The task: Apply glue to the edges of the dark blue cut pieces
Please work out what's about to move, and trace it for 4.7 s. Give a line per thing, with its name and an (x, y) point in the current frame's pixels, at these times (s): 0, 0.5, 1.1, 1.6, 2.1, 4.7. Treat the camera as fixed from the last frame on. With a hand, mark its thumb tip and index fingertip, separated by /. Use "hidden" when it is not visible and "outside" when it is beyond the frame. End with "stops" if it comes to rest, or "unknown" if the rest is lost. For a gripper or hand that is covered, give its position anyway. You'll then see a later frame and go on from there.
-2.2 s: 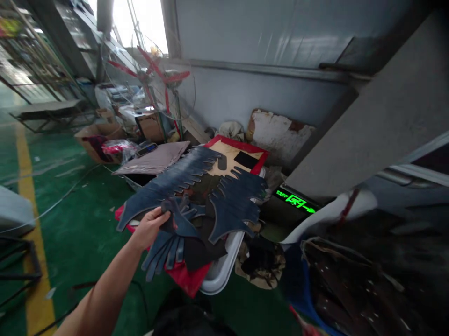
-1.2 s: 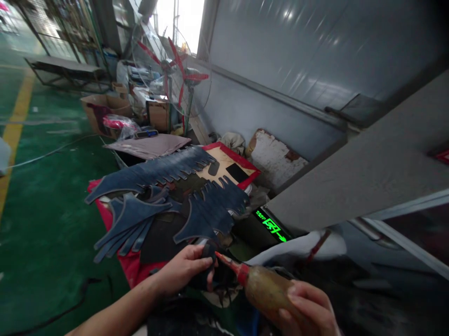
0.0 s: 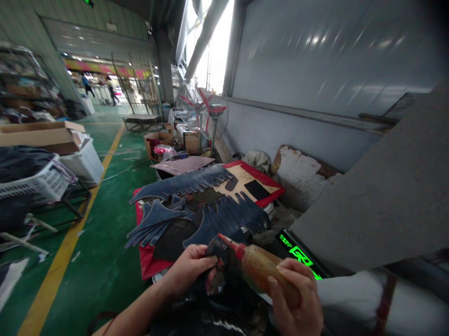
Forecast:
glue squeeze bottle with red nozzle: (265, 269) (267, 260) (258, 267) (253, 273) (260, 265) (236, 264)
dark blue cut piece: (209, 273) (201, 248) (194, 246) (199, 246) (199, 248) (219, 250)
left hand: (223, 258)/(220, 267) (206, 244)/(211, 244) (199, 243)/(207, 237) (198, 246)/(207, 240) (198, 249)/(207, 242) (221, 239)/(220, 241)
right hand: (273, 280)/(277, 276) (279, 258)/(282, 256) (270, 259)/(271, 259) (263, 261)/(264, 263) (270, 259)/(272, 259) (252, 255)/(243, 243)

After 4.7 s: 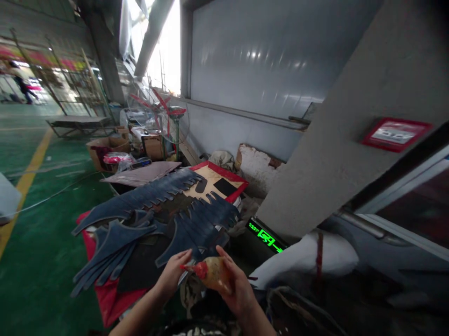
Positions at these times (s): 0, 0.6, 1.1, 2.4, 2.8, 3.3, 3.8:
glue squeeze bottle with red nozzle: (213, 273) (241, 267) (237, 264) (231, 258) (251, 265) (243, 283) (247, 274)
dark blue cut piece: (194, 264) (183, 269) (177, 290) (181, 294) (180, 272) (183, 271) (195, 276)
left hand: (196, 251)/(195, 253) (198, 244)/(201, 256) (192, 247)/(193, 258) (195, 253)/(197, 263) (188, 260)/(198, 252) (183, 261)/(196, 253) (191, 266)/(203, 256)
right hand: (226, 259)/(218, 249) (253, 262)/(252, 257) (244, 273)/(247, 267) (238, 266)/(239, 263) (262, 258)/(262, 257) (257, 268)/(255, 271) (259, 264)/(258, 266)

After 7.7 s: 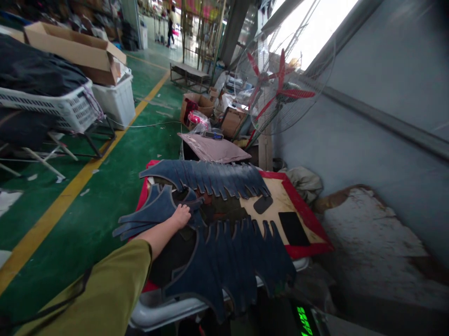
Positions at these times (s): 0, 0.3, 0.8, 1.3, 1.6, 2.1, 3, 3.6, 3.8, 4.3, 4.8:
dark blue cut piece: (163, 207) (158, 222) outside hidden hidden hidden hidden hidden outside outside outside
left hand: (188, 219)/(189, 219) (173, 229)/(173, 231) outside unknown

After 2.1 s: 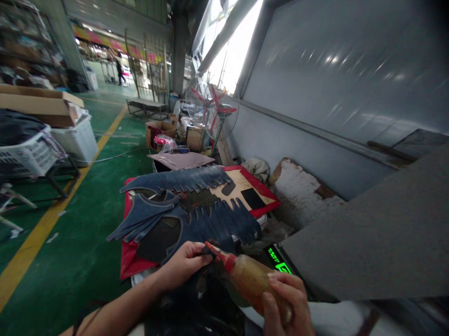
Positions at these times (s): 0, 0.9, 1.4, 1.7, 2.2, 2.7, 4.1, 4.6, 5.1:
glue squeeze bottle with red nozzle: (253, 283) (263, 284) (273, 275) (262, 287) (267, 276) (257, 278) (267, 277) (250, 269) (233, 261)
dark blue cut piece: (194, 275) (190, 277) (189, 244) (181, 236) (191, 244) (187, 244) (222, 246) (227, 245) (231, 244)
left hand: (217, 259)/(220, 266) (218, 252)/(217, 259) (209, 249)/(217, 244) (206, 251)/(213, 245) (202, 254)/(212, 249) (196, 255)/(207, 249) (245, 193)/(235, 189) unknown
right hand: (269, 289)/(269, 286) (278, 288)/(279, 284) (288, 269)/(287, 267) (275, 276)/(273, 275) (278, 266)/(277, 265) (270, 269)/(268, 268) (291, 279)/(278, 260) unknown

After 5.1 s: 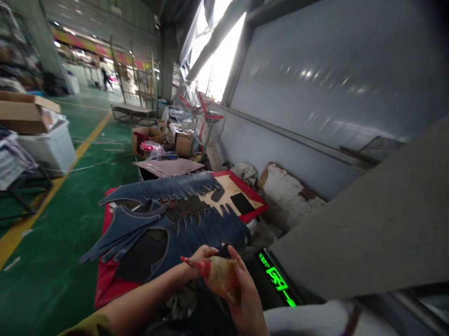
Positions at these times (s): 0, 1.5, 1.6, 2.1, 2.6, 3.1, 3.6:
glue squeeze bottle with red nozzle: (220, 275) (251, 282) (248, 287) (256, 287) (269, 299) (262, 299) (245, 304)
dark blue cut piece: (217, 256) (195, 291) (194, 291) (200, 300) (188, 245) (185, 252) (185, 259)
left hand: (224, 259)/(222, 265) (212, 258)/(210, 268) (214, 259)/(212, 269) (223, 267)/(219, 277) (204, 263)/(217, 262) (198, 263)/(209, 263) (193, 261)/(204, 262)
right hand: (237, 263)/(230, 250) (261, 289)/(262, 285) (260, 292)/(261, 287) (271, 297)/(272, 292) (286, 294)/(283, 291) (278, 291)/(277, 292) (260, 286)/(259, 286)

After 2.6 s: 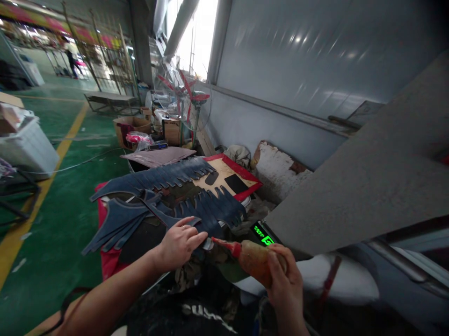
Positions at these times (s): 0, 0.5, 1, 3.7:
glue squeeze bottle with red nozzle: (256, 261) (250, 262) (235, 268) hidden
dark blue cut piece: (179, 227) (177, 233) (177, 239) (165, 248)
left hand: (195, 240)/(208, 238) (189, 241)/(201, 240) (185, 240)/(196, 239) (149, 212)/(148, 209)
right hand: (270, 254)/(269, 253) (263, 254)/(264, 255) (248, 252)/(248, 252) unknown

